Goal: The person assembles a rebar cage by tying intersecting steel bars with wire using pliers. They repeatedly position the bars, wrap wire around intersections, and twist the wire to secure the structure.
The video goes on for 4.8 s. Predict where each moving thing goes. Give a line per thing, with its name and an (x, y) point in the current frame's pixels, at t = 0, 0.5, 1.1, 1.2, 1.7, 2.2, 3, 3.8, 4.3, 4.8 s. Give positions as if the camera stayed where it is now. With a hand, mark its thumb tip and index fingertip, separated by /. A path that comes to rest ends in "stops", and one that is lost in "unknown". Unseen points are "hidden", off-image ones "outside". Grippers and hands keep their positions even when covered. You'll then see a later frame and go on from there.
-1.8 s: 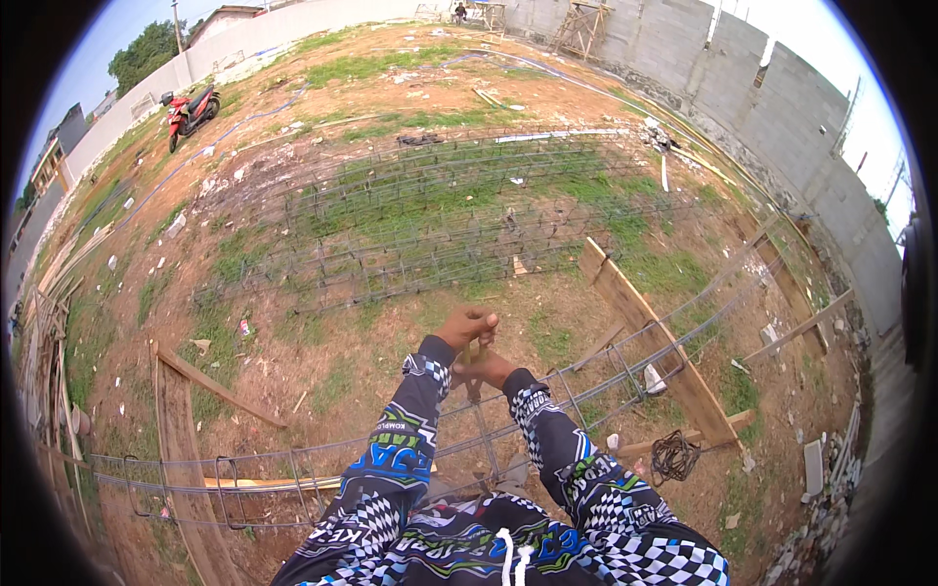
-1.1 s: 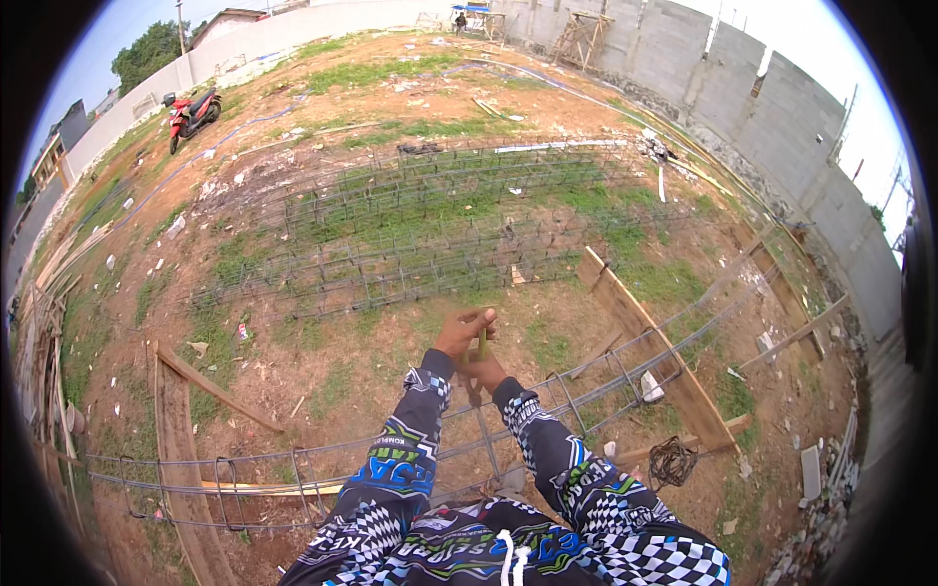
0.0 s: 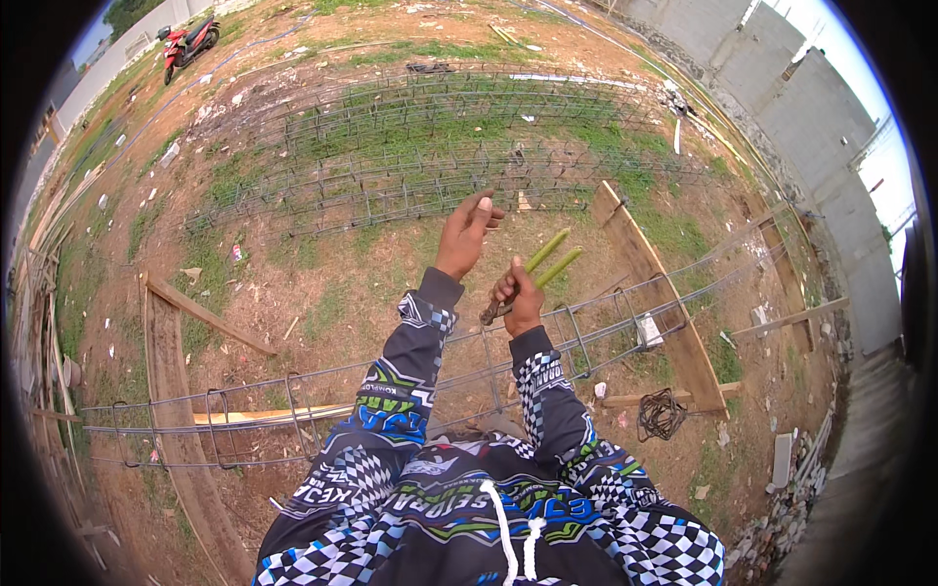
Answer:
pliers with green handles: (525, 278) (553, 374) (546, 335) (535, 342) (537, 356) stops
short piece of tie wire: hidden hidden hidden hidden hidden hidden (331, 378) (299, 369) (291, 381) (302, 415)
left hand: (492, 202)/(494, 192) (483, 381)/(502, 397) (345, 518)/(369, 515) (340, 531)/(368, 527) (366, 488)/(360, 489) (331, 482)/(322, 464) (298, 372)/(323, 366) (269, 352)/(293, 353) (278, 362)/(284, 355) (278, 410)/(281, 410)
right hand: (514, 259)/(512, 277) (563, 360)/(548, 345) (538, 337)/(553, 313) (531, 352)/(544, 328) (342, 506)/(331, 488) (364, 473)/(362, 461) (354, 412)/(339, 410) (313, 389)/(311, 385) (303, 394)/(301, 390) (332, 424)/(334, 420)

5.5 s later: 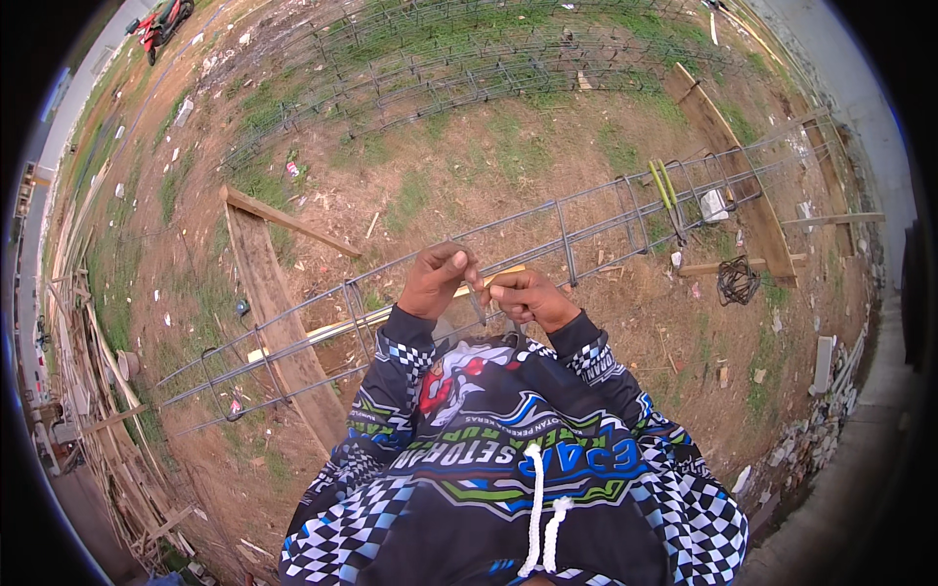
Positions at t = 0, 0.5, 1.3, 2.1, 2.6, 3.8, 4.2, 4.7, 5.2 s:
short piece of tie wire: (478, 290) (466, 286) (452, 241) (464, 237) (460, 229) (455, 241) (461, 237) (460, 221) (452, 216)
left hand: (464, 257)/(481, 260) (438, 265)/(442, 271) (450, 239)/(441, 246) (455, 235)/(450, 239) (443, 239)/(448, 234) (454, 235)/(444, 235) (458, 231)/(448, 231) (455, 234)/(452, 229) (450, 238)/(455, 230)
right hand: (496, 292)/(484, 303) (491, 294)/(488, 292) (468, 258)/(472, 259) (477, 239)/(477, 235) (469, 223)/(472, 218) (462, 257)/(456, 244) (471, 244)/(468, 237) (472, 210)/(477, 208) (444, 203)/(439, 201)

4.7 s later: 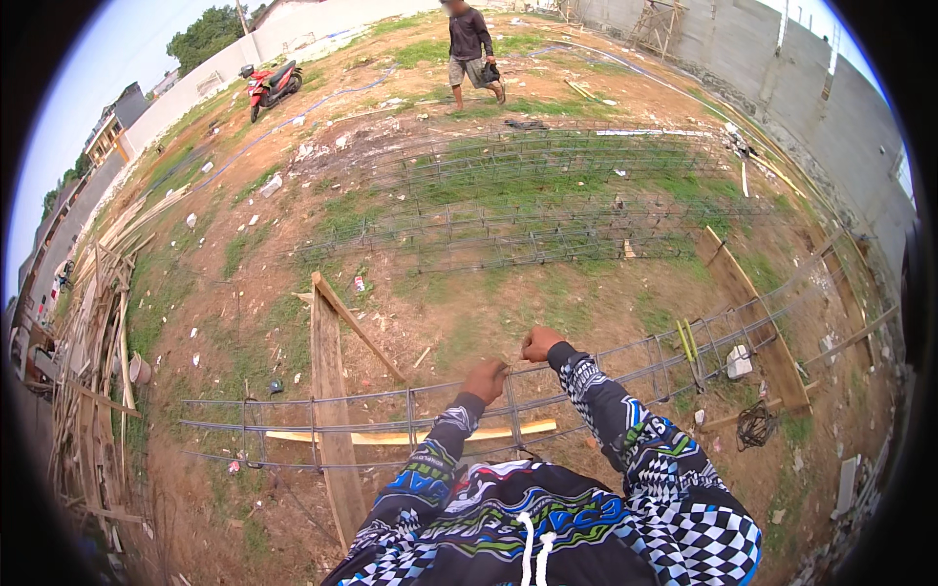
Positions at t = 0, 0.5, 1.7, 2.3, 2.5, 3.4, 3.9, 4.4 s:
pliers with green handles: (690, 355) (690, 355) (624, 332) (520, 328) (518, 325) (521, 322) (523, 319) (509, 324)
short piece of tie wire: (513, 363) (507, 358) (501, 378) (504, 364) (505, 365) hidden hidden hidden
left hand: (507, 373)/(505, 369) (502, 376)/(507, 370) (489, 371)/(488, 361) (497, 359)/(496, 353) (504, 355)/(505, 348) (559, 291)/(530, 288) (535, 268)/(525, 275) (524, 281)/(506, 279)
right hand: (525, 355)/(528, 355) (502, 346)/(498, 343) (621, 345)/(623, 322) (515, 339)/(525, 304) (511, 339)/(521, 305) (510, 355)/(516, 351) (502, 327)/(500, 325) (495, 319)/(488, 323)

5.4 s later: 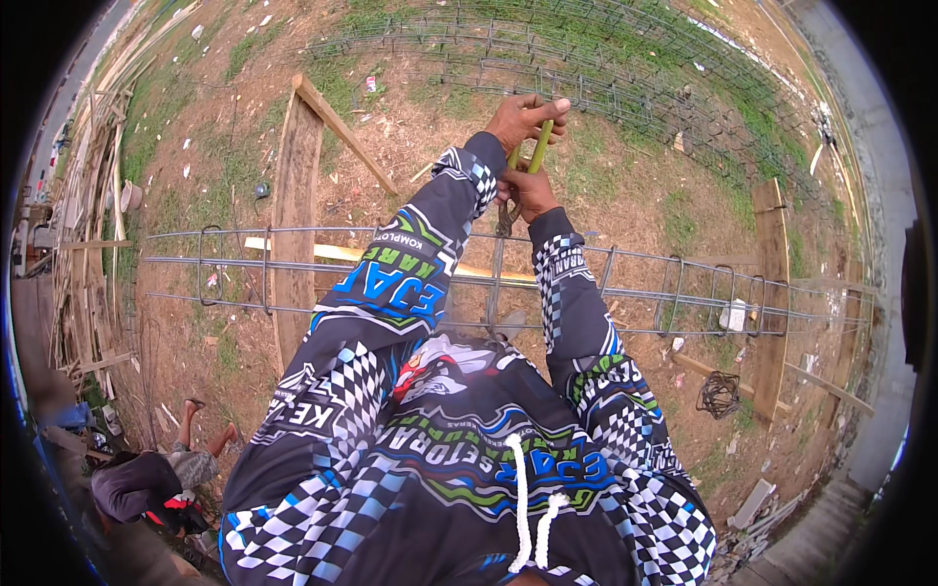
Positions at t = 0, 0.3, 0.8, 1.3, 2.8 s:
pliers with green handles: (522, 173) (510, 130) (511, 251) (497, 186) hidden
left hand: (568, 102)/(558, 124) (553, 116)/(525, 132) (563, 242)/(536, 235) (529, 170)/(512, 191) (505, 124)/(497, 143)
right hand: (498, 169)/(500, 170) (478, 181)/(494, 166) (482, 234)/(483, 224) (469, 207)/(486, 189) (504, 163)/(510, 146)

